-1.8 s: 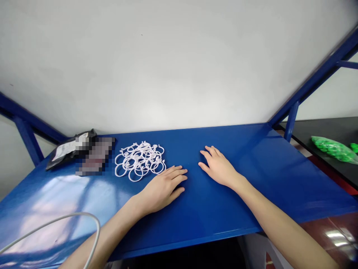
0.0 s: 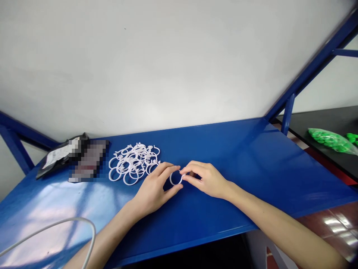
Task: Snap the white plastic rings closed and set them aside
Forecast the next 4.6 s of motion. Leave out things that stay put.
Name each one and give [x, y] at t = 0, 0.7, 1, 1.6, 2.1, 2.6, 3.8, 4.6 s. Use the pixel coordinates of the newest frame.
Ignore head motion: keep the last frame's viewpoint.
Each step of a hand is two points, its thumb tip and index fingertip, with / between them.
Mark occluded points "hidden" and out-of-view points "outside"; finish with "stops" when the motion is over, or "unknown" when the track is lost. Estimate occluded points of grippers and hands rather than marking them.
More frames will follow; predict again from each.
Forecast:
white plastic ring: [176, 177] [180, 176] [180, 179] [180, 180] [181, 180] [196, 160] [223, 144] [223, 144]
left hand: [180, 183]/[181, 169] [176, 174]/[178, 170] [177, 175]/[178, 174] [178, 177]/[178, 177] [178, 180]/[180, 180] [152, 155]/[149, 152] [181, 185]/[183, 183] [179, 179]/[178, 177]
right hand: [183, 177]/[180, 175] [182, 172]/[184, 170] [180, 176]/[181, 175] [181, 177]/[181, 177] [181, 179]/[183, 183] [193, 160]/[192, 159] [185, 179]/[183, 177] [184, 180]/[181, 177]

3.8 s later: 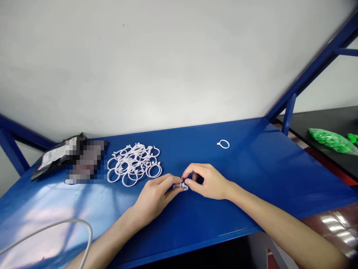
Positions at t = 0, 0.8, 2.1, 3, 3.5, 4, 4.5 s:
white plastic ring: [181, 186] [180, 180] [182, 183] [181, 183] [181, 184] [219, 143] [220, 142]
white plastic ring: [154, 170] [154, 170] [154, 170] [154, 170] [154, 170] [165, 177] [178, 185]
left hand: [182, 187]/[183, 185] [180, 180]/[178, 178] [180, 181]/[178, 183] [180, 181]/[183, 182] [180, 181]/[182, 181] [149, 163]/[150, 161] [173, 177]/[176, 176]
right hand: [186, 181]/[183, 179] [185, 181]/[182, 179] [183, 182]/[183, 180] [182, 181]/[185, 186] [181, 181]/[184, 185] [218, 143]/[216, 143] [181, 179]/[179, 175]

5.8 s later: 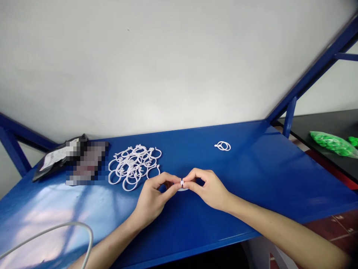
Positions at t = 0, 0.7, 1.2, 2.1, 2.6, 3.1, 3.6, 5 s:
white plastic ring: [182, 185] [182, 187] [214, 148] [223, 149] stops
white plastic ring: [153, 173] [153, 173] [162, 177] [182, 188] [181, 182] [182, 185] [183, 186] [213, 148]
left hand: [181, 184]/[182, 183] [182, 185]/[183, 186] [157, 166]/[159, 162] [179, 181]/[179, 181] [178, 178]/[178, 177] [180, 180]/[180, 182] [181, 185]/[183, 186] [153, 157]/[153, 158]
right hand: [182, 183]/[183, 187] [182, 184]/[184, 188] [210, 147]/[208, 147] [182, 184]/[180, 179] [184, 179]/[184, 178] [184, 182]/[183, 182] [184, 185]/[184, 187] [197, 159]/[197, 160]

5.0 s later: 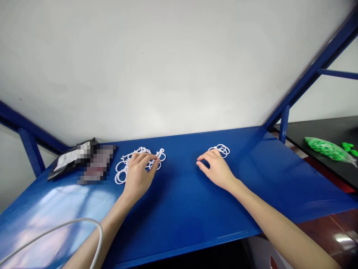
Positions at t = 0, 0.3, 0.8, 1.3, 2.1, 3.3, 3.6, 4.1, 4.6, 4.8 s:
white plastic ring: hidden [183, 172] [187, 175] [191, 171] [186, 177] [185, 186] [185, 186] [201, 159] [212, 158] [217, 157]
white plastic ring: hidden [179, 174] [180, 180] [178, 182] [165, 169] [165, 169] [165, 169] [166, 173] [175, 172] [182, 176]
left hand: [157, 159]/[157, 160] [178, 177]/[180, 178] [182, 187]/[184, 176] [180, 187]/[184, 180] [181, 179]/[180, 181] [184, 184]/[183, 184] [185, 184]/[184, 184] [176, 176]/[173, 174] [173, 177]/[174, 180] [179, 178]/[179, 182]
right hand: [198, 162]/[198, 162] [187, 179]/[183, 170] [187, 179]/[188, 179] [191, 168]/[194, 172] [186, 182]/[185, 181] [186, 184]/[187, 189] [186, 184]/[188, 189] [199, 160]/[198, 160] [203, 158]/[203, 159] [186, 177]/[184, 175]

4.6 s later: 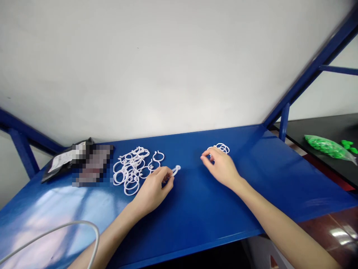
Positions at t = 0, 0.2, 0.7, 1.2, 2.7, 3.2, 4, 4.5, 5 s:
white plastic ring: [174, 172] [181, 176] [184, 178] [184, 184] [215, 151] [209, 147] stops
white plastic ring: [158, 157] [158, 157] [158, 157] [158, 157] [159, 157] [183, 174] [184, 182] [183, 186] [184, 187]
left hand: [172, 177]/[172, 180] [178, 178]/[178, 182] [179, 176]/[178, 178] [181, 181]/[179, 184] [161, 161]/[161, 162] [179, 186]/[185, 183] [178, 179]/[180, 178] [179, 179]/[179, 180] [182, 180]/[182, 182]
right hand: [202, 157]/[202, 158] [185, 176]/[183, 174] [185, 178]/[184, 177] [184, 182]/[184, 183] [212, 149]/[213, 149] [185, 178]/[185, 179] [185, 180]/[184, 178] [184, 178]/[185, 179] [183, 181]/[185, 185]

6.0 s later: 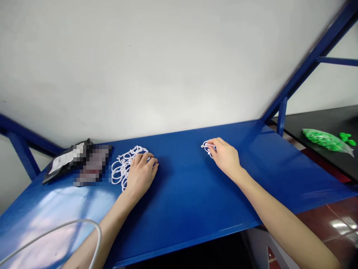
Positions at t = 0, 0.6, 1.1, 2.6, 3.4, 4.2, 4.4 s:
white plastic ring: hidden [164, 162] [180, 174] [180, 178] [216, 146] hidden hidden
white plastic ring: [144, 170] [144, 170] [144, 170] [144, 170] hidden [179, 180] [180, 179]
left hand: [157, 162]/[157, 162] [167, 168]/[167, 169] [173, 177]/[174, 170] [177, 179]/[179, 180] [154, 165]/[154, 163] [177, 174]/[175, 177] [178, 174]/[177, 177]
right hand: [209, 146]/[207, 146] [187, 167]/[186, 165] [181, 178]/[181, 181] [181, 178]/[183, 184] [214, 145]/[213, 144] [182, 177]/[180, 179] [182, 177]/[181, 178]

